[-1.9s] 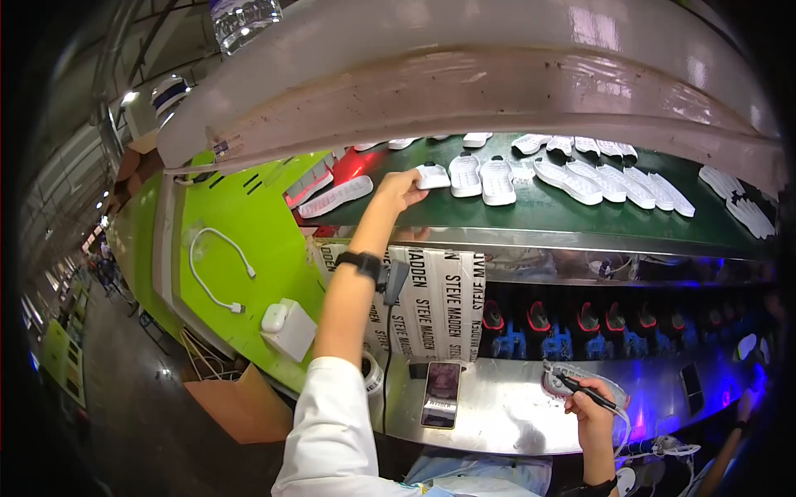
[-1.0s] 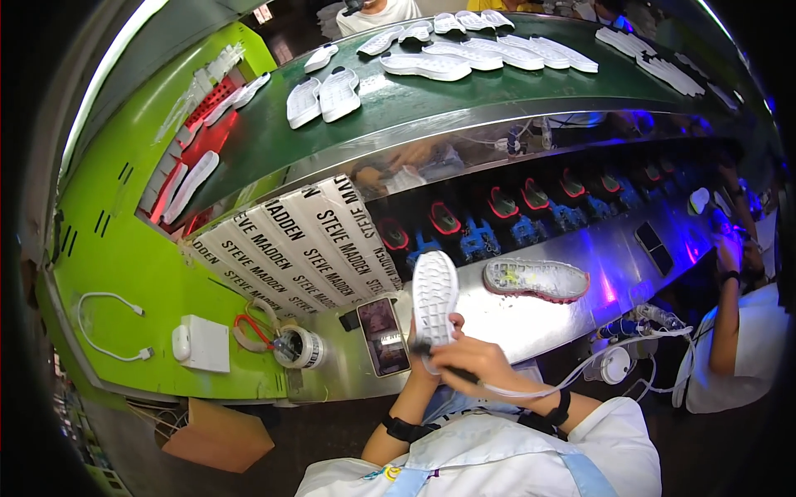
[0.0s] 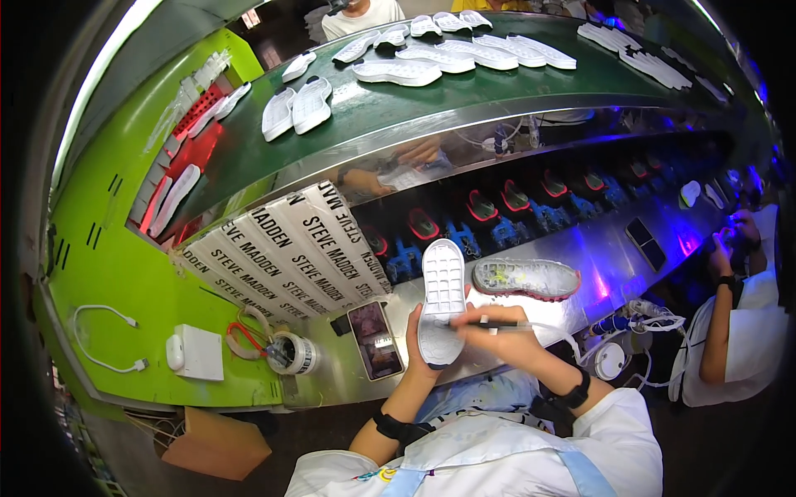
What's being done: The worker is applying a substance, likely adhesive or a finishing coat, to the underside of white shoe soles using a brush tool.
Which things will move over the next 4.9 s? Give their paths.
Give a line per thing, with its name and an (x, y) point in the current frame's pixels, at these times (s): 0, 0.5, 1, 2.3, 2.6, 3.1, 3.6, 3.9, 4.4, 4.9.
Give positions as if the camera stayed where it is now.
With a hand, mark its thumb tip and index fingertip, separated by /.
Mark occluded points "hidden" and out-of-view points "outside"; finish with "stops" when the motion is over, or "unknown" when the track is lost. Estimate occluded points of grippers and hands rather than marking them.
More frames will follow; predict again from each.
black glue brush with hose: (483, 324) (460, 352) (483, 345) (493, 296) (467, 346) (526, 308) (542, 289) (477, 322) (462, 354) (485, 375)
white shoe sole: (442, 302) (427, 296) (464, 295) (438, 290) (436, 291) (168, 192) stops
white shoe sole: (277, 114) (277, 114) (277, 114) (277, 114) (277, 114) (277, 114) (287, 176) (436, 325) (424, 299) (475, 344)
left hand: (414, 305)/(448, 284) (402, 296)/(441, 277) (437, 288)/(471, 289) (411, 292)/(448, 272) (419, 292)/(455, 276) (236, 129)/(235, 128) (272, 196)/(284, 180) (407, 329)/(435, 310) (399, 308)/(431, 291) (473, 325)/(484, 333)
right hand: (464, 335)/(457, 323) (449, 348)/(443, 348) (472, 351)/(466, 354) (517, 269)/(495, 289) (460, 360)/(460, 352) (537, 302)/(517, 308) (540, 304)/(542, 279) (462, 334)/(456, 317) (450, 368)/(441, 355) (488, 382)/(469, 379)

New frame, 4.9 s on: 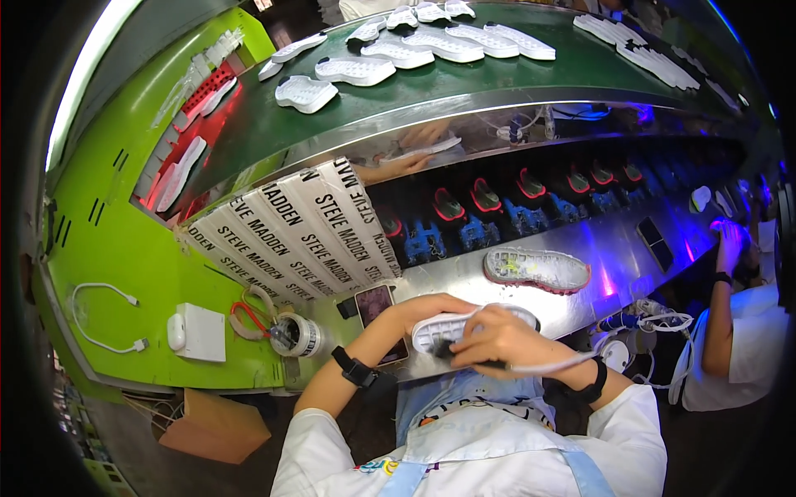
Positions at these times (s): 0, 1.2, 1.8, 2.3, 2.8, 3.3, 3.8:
black glue brush with hose: (479, 360) (471, 330) (509, 335) (555, 293) (553, 284) (464, 347) (474, 354)
white shoe sole: (470, 331) (442, 281) (478, 308) (251, 162) (179, 164) stops
white shoe sole: (306, 93) (306, 93) (306, 93) (306, 93) (263, 119) (451, 306) (466, 291)
left hand: (469, 312)/(480, 321) (419, 276)/(467, 269) (474, 287)/(488, 300) (273, 171)/(304, 145) (260, 132)/(263, 131) (424, 308)/(453, 298) (434, 280)/(469, 285)
right hand: (482, 367)/(463, 363) (466, 333)/(455, 339) (496, 347)/(488, 343) (571, 284)/(550, 294) (549, 297)/(550, 275) (461, 353)/(454, 340) (470, 363)/(456, 353)

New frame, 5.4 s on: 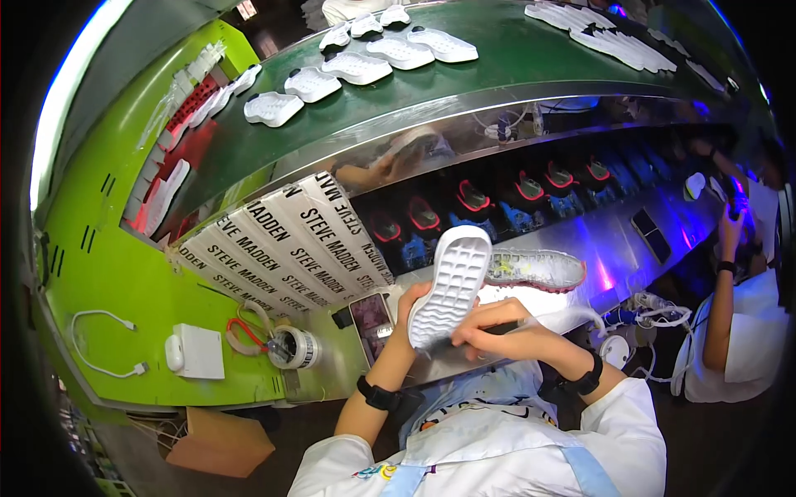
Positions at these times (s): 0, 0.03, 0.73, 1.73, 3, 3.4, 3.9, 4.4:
black glue brush with hose: (488, 332) (476, 336) (526, 299) (497, 330) (513, 334) (460, 352) (473, 350) (498, 345)
white shoe sole: (449, 287) (454, 288) (462, 301) (165, 186) stops
white shoe sole: (274, 108) (274, 108) (274, 108) (354, 299) (454, 324) (442, 295) (433, 285) (471, 296)
left hand: (421, 283)/(465, 275) (427, 284)/(468, 279) (455, 280)/(478, 286) (329, 298)/(355, 277) (451, 304)/(469, 327) (420, 302)/(448, 277) (407, 281)/(452, 263) (448, 286)/(479, 285)
right hand: (464, 345)/(458, 348) (465, 349)/(459, 351) (520, 311)/(512, 314) (492, 342)/(484, 325) (511, 351)/(501, 342) (453, 356)/(448, 344) (465, 350)/(458, 358) (480, 350)/(474, 352)

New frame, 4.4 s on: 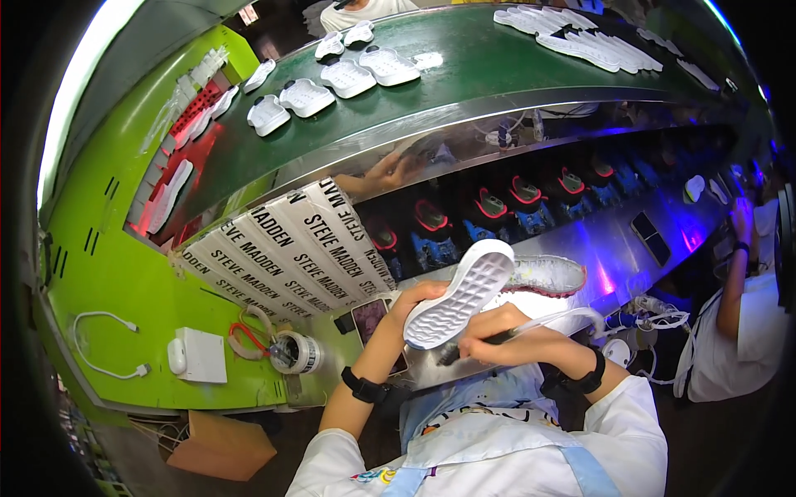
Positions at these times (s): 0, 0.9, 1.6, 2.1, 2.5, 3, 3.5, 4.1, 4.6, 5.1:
black glue brush with hose: (488, 342) (513, 327) (550, 271) (531, 264) (494, 311) (468, 358) (506, 371) (487, 324) (497, 356) (541, 342)
white shoe sole: (460, 296) (422, 269) (166, 189) stops
white shoe sole: (267, 114) (267, 114) (256, 119) (245, 141) (461, 323) (438, 293) (471, 350) (453, 298) (475, 292) (501, 320)
left hand: (439, 288)/(469, 288) (403, 258)/(443, 252) (241, 120)/(247, 128) (239, 163)/(247, 147) (426, 318)/(462, 311) (408, 295)/(443, 283) (474, 320)/(479, 334) (426, 298)/(451, 275) (446, 278)/(488, 272) (499, 293)/(512, 306)
right hand: (470, 347)/(465, 349) (515, 324)/(503, 332) (549, 283)/(548, 265) (542, 266)/(535, 251) (488, 310)/(486, 296) (462, 367)/(449, 358) (503, 378)/(487, 376) (478, 330)/(471, 319) (487, 367)/(481, 363) (527, 349)/(521, 348)

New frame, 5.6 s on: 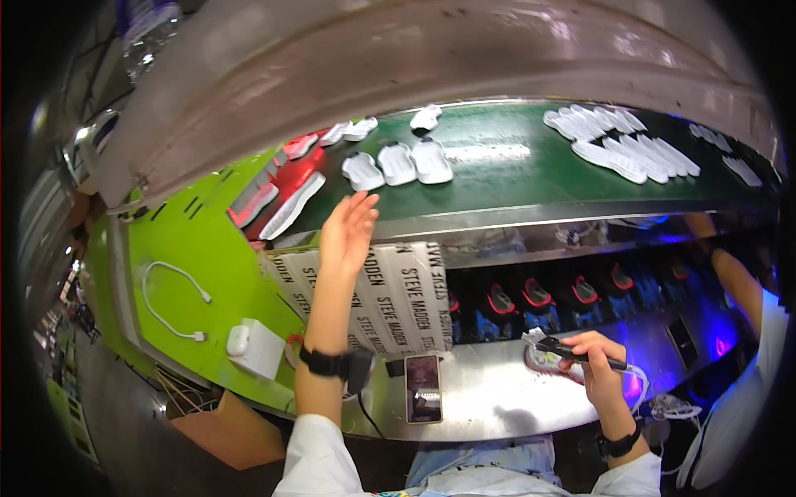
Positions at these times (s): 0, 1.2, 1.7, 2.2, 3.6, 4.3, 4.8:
black glue brush with hose: (578, 355) (488, 427) (512, 419) (537, 368) (579, 376) (573, 363) (563, 351)
white shoe sole: (362, 171) (477, 362) (510, 398) (497, 367) (516, 366) (262, 205) (262, 205)
white shoe sole: (397, 163) (397, 163) (397, 163) (397, 163) (397, 163) (397, 163) (343, 169)
left hand: (343, 198)/(364, 194) (454, 362)/(486, 355) (512, 377)/(516, 387) (469, 370)/(503, 360) (510, 356)/(526, 363) (336, 175)/(317, 186) (340, 174)/(328, 188)
right hand: (592, 345)/(573, 355) (486, 430)/(478, 418) (509, 427)/(498, 421) (523, 376)/(521, 363) (565, 380)/(560, 383) (569, 373)/(570, 359) (568, 356)/(564, 341)

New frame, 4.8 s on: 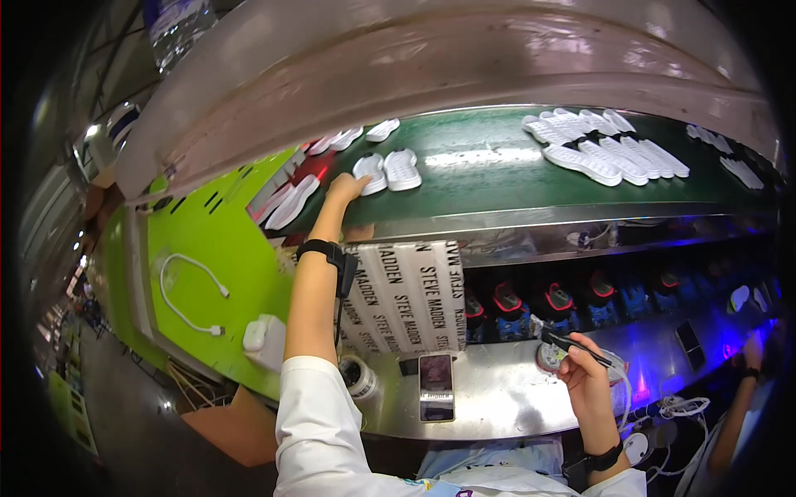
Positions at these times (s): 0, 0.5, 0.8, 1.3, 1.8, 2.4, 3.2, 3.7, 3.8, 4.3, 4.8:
black glue brush with hose: (572, 347) (572, 358) (514, 408) (521, 419) (573, 382) (514, 422) (546, 407) (577, 386) (594, 374) (597, 363) (525, 408)
white shoe sole: (369, 173) (445, 328) (515, 373) (530, 363) (529, 369) (509, 352) (546, 375) (517, 344) (458, 269) (285, 201) (285, 201)
white shoe sole: (402, 169) (402, 169) (402, 169) (402, 169) (402, 169) (402, 169) (402, 169) (402, 169) (402, 169) (402, 169) (469, 361)
left hand: (362, 178)/(349, 191) (404, 330)/(431, 317) (488, 374)/(515, 369) (499, 353)/(527, 363) (497, 350)/(527, 359) (488, 348)/(519, 338) (544, 363)/(552, 375) (505, 327)/(528, 331) (442, 260)/(480, 255) (342, 191)/(332, 192) (443, 373)/(465, 356)
right hand: (577, 351)/(573, 338) (575, 361)/(568, 350) (511, 414)/(509, 403) (515, 428)/(505, 417) (558, 396)/(554, 382) (509, 433)/(501, 423) (542, 413)/(535, 412) (571, 385)/(561, 387) (600, 369)/(585, 375) (594, 372)/(597, 355) (526, 416)/(519, 403)

